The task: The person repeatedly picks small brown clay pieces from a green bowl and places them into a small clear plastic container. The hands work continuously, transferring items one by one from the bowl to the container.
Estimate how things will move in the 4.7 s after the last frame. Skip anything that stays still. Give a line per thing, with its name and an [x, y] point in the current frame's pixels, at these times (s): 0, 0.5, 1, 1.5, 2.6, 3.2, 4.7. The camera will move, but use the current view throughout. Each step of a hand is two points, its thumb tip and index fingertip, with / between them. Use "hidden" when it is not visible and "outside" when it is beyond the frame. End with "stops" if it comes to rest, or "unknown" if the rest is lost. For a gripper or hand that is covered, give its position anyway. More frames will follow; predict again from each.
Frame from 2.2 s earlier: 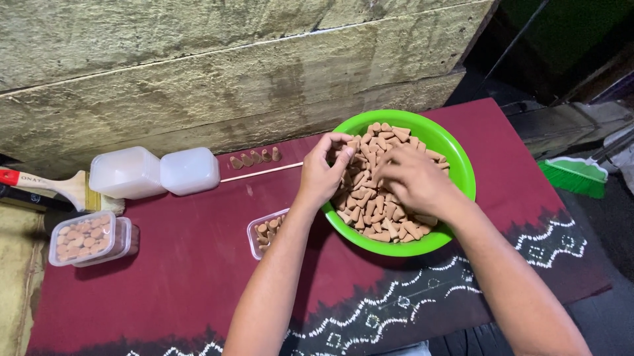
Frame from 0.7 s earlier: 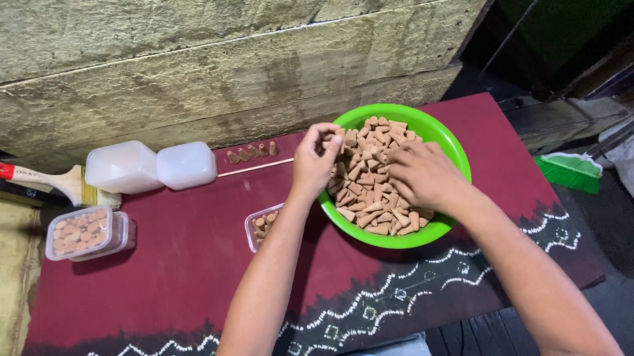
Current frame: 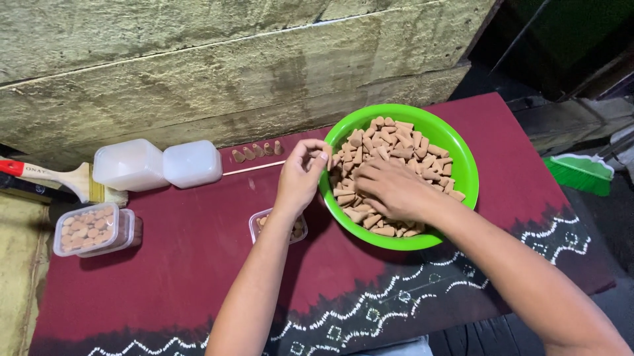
small brown clay cone: [324, 155] [320, 159] [335, 167] [336, 168] [336, 169] [347, 166] [362, 166]
left hand: [325, 155]/[324, 142] [318, 157]/[317, 146] [334, 172]/[333, 162] [334, 174]/[333, 165] [336, 175]/[335, 164] [350, 174]/[348, 160] [366, 174]/[354, 165]
right hand: [366, 201]/[357, 188] [381, 167]/[381, 158] [380, 167]/[382, 169] [359, 181]/[357, 168] [367, 141]/[364, 130] [400, 148]/[399, 136] [420, 171]/[406, 165]

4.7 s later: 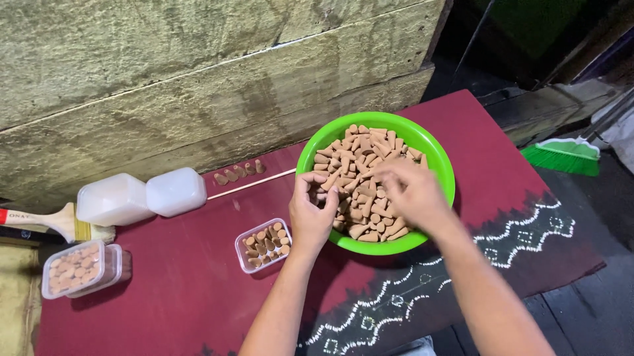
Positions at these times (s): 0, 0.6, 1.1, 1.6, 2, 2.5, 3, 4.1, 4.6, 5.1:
small brown clay cone: [330, 181] [339, 175] [349, 183] [336, 181] [272, 190] [234, 234] [245, 238] hidden hidden hidden
small brown clay cone: hidden [366, 170] [361, 182] [357, 174] [360, 174] [355, 183] stops
left hand: [335, 188]/[323, 181] [338, 182]/[336, 174] [341, 184]/[344, 181] [340, 183]/[337, 169] [273, 194]/[275, 181] [234, 238]/[233, 223] [254, 239]/[251, 233] [261, 240]/[251, 242] [263, 240]/[252, 240] [261, 237]/[252, 236]
right hand: [386, 179]/[372, 175] [378, 174]/[370, 162] [361, 186]/[359, 166] [358, 182]/[356, 163] [353, 181]/[354, 172] [349, 183]/[350, 174] stops

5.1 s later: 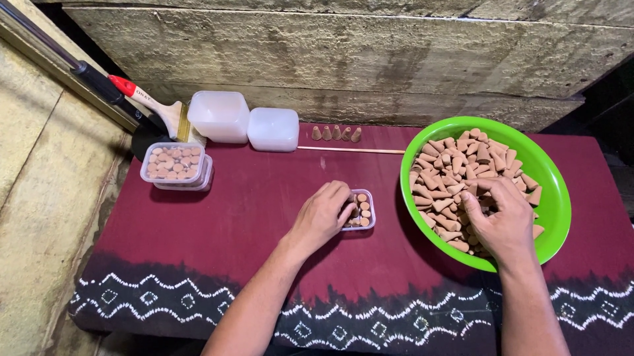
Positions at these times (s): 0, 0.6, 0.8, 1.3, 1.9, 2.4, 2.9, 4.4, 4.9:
small brown clay cone: [471, 189] [472, 190] [473, 189] [476, 190] [488, 186] [444, 177] [393, 210] [492, 192] [497, 199]
left hand: [353, 206]/[347, 201] [347, 207]/[348, 198] [350, 205]/[348, 198] [346, 197]/[349, 191] [315, 175]/[323, 165] [316, 177]/[328, 172] [389, 224]/[395, 195] [484, 191]/[505, 175] [496, 201]/[515, 185]
right hand: [465, 194]/[469, 184] [468, 193]/[471, 186] [468, 194]/[470, 185] [470, 192]/[474, 186] [482, 191]/[491, 178] [444, 182]/[452, 159] [399, 212]/[403, 199] [518, 205]/[517, 187] [508, 208]/[516, 191]

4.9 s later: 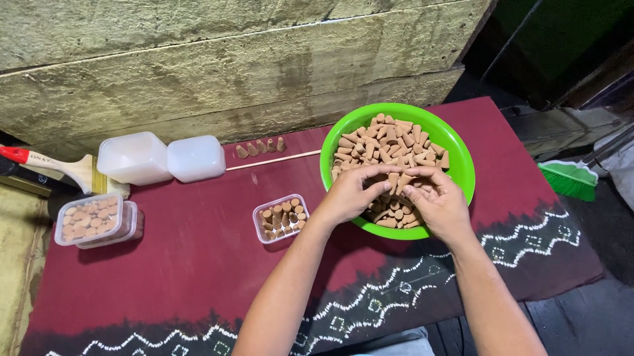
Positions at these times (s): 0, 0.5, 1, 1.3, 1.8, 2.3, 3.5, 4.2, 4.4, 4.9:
small brown clay cone: [392, 182] [395, 184] [394, 185] [394, 185] [392, 185] [299, 199] [268, 217] [267, 214] hidden hidden
small brown clay cone: [404, 183] [404, 186] [403, 186] [403, 187] [405, 187] [417, 176] [412, 181] [414, 180] [411, 181] [386, 193]
left hand: [391, 183]/[402, 166] [392, 185]/[403, 168] [391, 186]/[402, 168] [392, 187]/[401, 169] [394, 193]/[397, 176] [300, 204]/[303, 185] [274, 228]/[268, 222] [270, 222]/[265, 222] [277, 221]/[274, 227] [373, 200]/[380, 192]
right hand: [406, 187]/[408, 170] [405, 189]/[406, 177] [406, 191]/[408, 176] [406, 193]/[407, 179] [402, 193]/[407, 180] [416, 183]/[418, 169] [412, 185]/[413, 174] [415, 184]/[415, 168] [413, 185]/[411, 169] [387, 200]/[388, 196]

